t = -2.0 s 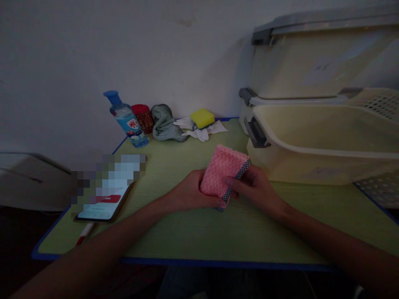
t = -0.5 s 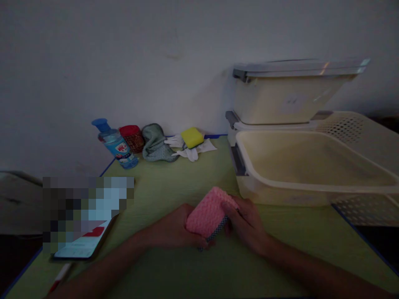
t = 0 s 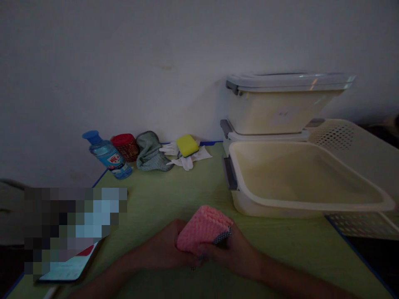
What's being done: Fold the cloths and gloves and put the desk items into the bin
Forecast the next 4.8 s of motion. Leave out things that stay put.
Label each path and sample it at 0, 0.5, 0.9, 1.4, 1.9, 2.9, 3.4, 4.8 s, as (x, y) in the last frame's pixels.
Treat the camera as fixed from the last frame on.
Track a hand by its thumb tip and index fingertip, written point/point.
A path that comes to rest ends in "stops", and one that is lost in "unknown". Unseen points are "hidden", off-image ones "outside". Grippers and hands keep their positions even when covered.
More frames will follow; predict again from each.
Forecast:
pink cloth with checkered trim: (203, 230) (205, 219) (200, 213) (201, 221) (200, 247) (216, 247) (262, 187) hidden
left hand: (204, 265)/(204, 256) (193, 239)/(194, 217) (188, 227)/(187, 207) (184, 238)/(188, 215) (185, 231)/(188, 225) (207, 195)/(199, 174) (253, 148)/(242, 134) (284, 215)/(275, 211)
right hand: (198, 247)/(203, 240) (206, 221)/(214, 231) (206, 217)/(209, 228) (203, 216)/(195, 240) (201, 233)/(200, 234) (232, 289)/(206, 186) (281, 206)/(250, 143) unknown

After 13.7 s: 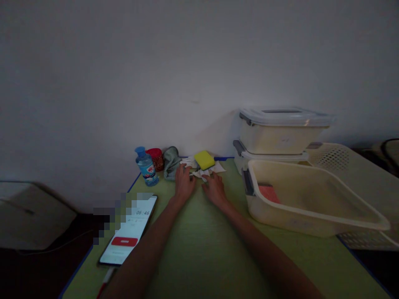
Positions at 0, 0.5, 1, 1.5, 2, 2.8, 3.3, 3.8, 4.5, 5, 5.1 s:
white glove: (205, 172) (200, 182) (204, 182) (197, 175) (198, 181) (217, 174) (215, 175) (219, 176) stops
grey-green cloth: (171, 164) (171, 164) (171, 164) (171, 164) (171, 164) (181, 171) (190, 157) (193, 164) stops
blue plastic bottle: (147, 167) (147, 167) (147, 167) (147, 167) (147, 167) (147, 167) (147, 167) (147, 167) (153, 167) (190, 177) (189, 176)
left hand: (192, 177)/(193, 167) (196, 170)/(198, 171) (205, 178)/(201, 176) (192, 172)/(190, 165) (197, 179)/(193, 178) (189, 174)/(188, 172) (180, 154)/(178, 145) (185, 159)/(183, 153) (159, 155)/(151, 152) (181, 157)/(187, 163) (176, 158)/(188, 163)
right hand: (204, 184)/(201, 175) (207, 182)/(201, 169) (212, 181)/(209, 168) (213, 173)/(213, 168) (200, 182)/(201, 169) (223, 174)/(226, 169) (222, 174)/(223, 169) (208, 180)/(204, 172) (209, 179)/(203, 173) (190, 185)/(195, 175) (189, 187)/(195, 175)

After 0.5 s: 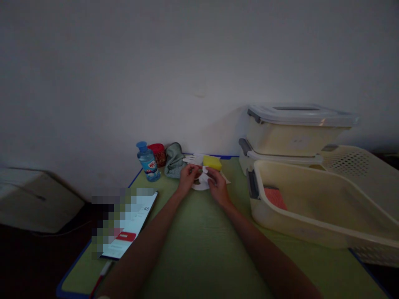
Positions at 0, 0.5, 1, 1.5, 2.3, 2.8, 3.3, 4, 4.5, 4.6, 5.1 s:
white glove: (202, 180) (205, 180) (199, 173) (199, 180) (220, 173) (217, 174) (221, 175) stops
grey-green cloth: (174, 161) (174, 161) (174, 161) (174, 161) (183, 167) (192, 154) (196, 161) stops
blue plastic bottle: (148, 163) (148, 163) (148, 163) (148, 163) (148, 163) (148, 163) (148, 163) (154, 162) (191, 175) stops
left hand: (198, 167)/(200, 169) (207, 176)/(203, 174) (193, 169)/(193, 162) (199, 177)/(194, 176) (191, 171)/(190, 170) (182, 150)/(181, 141) (187, 156)/(186, 149) (161, 151)/(153, 147) (183, 154)/(189, 160) (178, 155)/(190, 160) (176, 156)/(194, 156)
right hand: (209, 180)/(204, 167) (215, 180)/(212, 166) (216, 172)/(216, 166) (201, 180)/(203, 167) (227, 173)/(229, 168) (225, 174)/(227, 168) (210, 178)/(206, 170) (211, 177)/(205, 171) (192, 183)/(197, 173) (190, 185)/(197, 173) (194, 179)/(199, 179)

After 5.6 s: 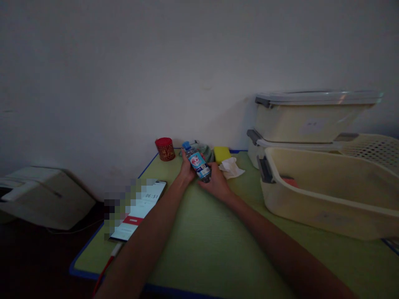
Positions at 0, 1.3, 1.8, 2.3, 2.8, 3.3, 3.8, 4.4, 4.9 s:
blue plastic bottle: (198, 162) (197, 163) (199, 157) (194, 153) (187, 146) stops
red round tin with gold lettering: (165, 149) (165, 149) (165, 149) (165, 149) (165, 149) (165, 149) (167, 153) (169, 158) (191, 175)
right hand: (198, 182)/(205, 167) (195, 180)/(202, 168) (202, 176)/(206, 168) (205, 179)/(205, 170) (207, 181)/(206, 170) (207, 181)/(205, 171) (207, 180)/(203, 172) stops

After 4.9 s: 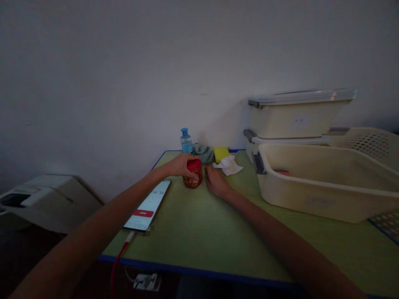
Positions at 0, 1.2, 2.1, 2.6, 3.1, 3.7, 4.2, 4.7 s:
red round tin with gold lettering: (193, 173) (221, 179) (223, 189) (222, 188) stops
left hand: (197, 177)/(200, 161) (215, 175)/(218, 174) (216, 182)/(222, 183) (215, 181)/(221, 182) (215, 180)/(220, 181) (217, 180)/(221, 180) (216, 178)/(224, 180) (216, 177)/(224, 178)
right hand: (209, 178)/(203, 172) (230, 181)/(220, 175) (224, 214)/(235, 168) (223, 212)/(234, 171) (224, 206)/(235, 172) (221, 205)/(230, 171) (221, 210)/(229, 169) (223, 208)/(230, 169)

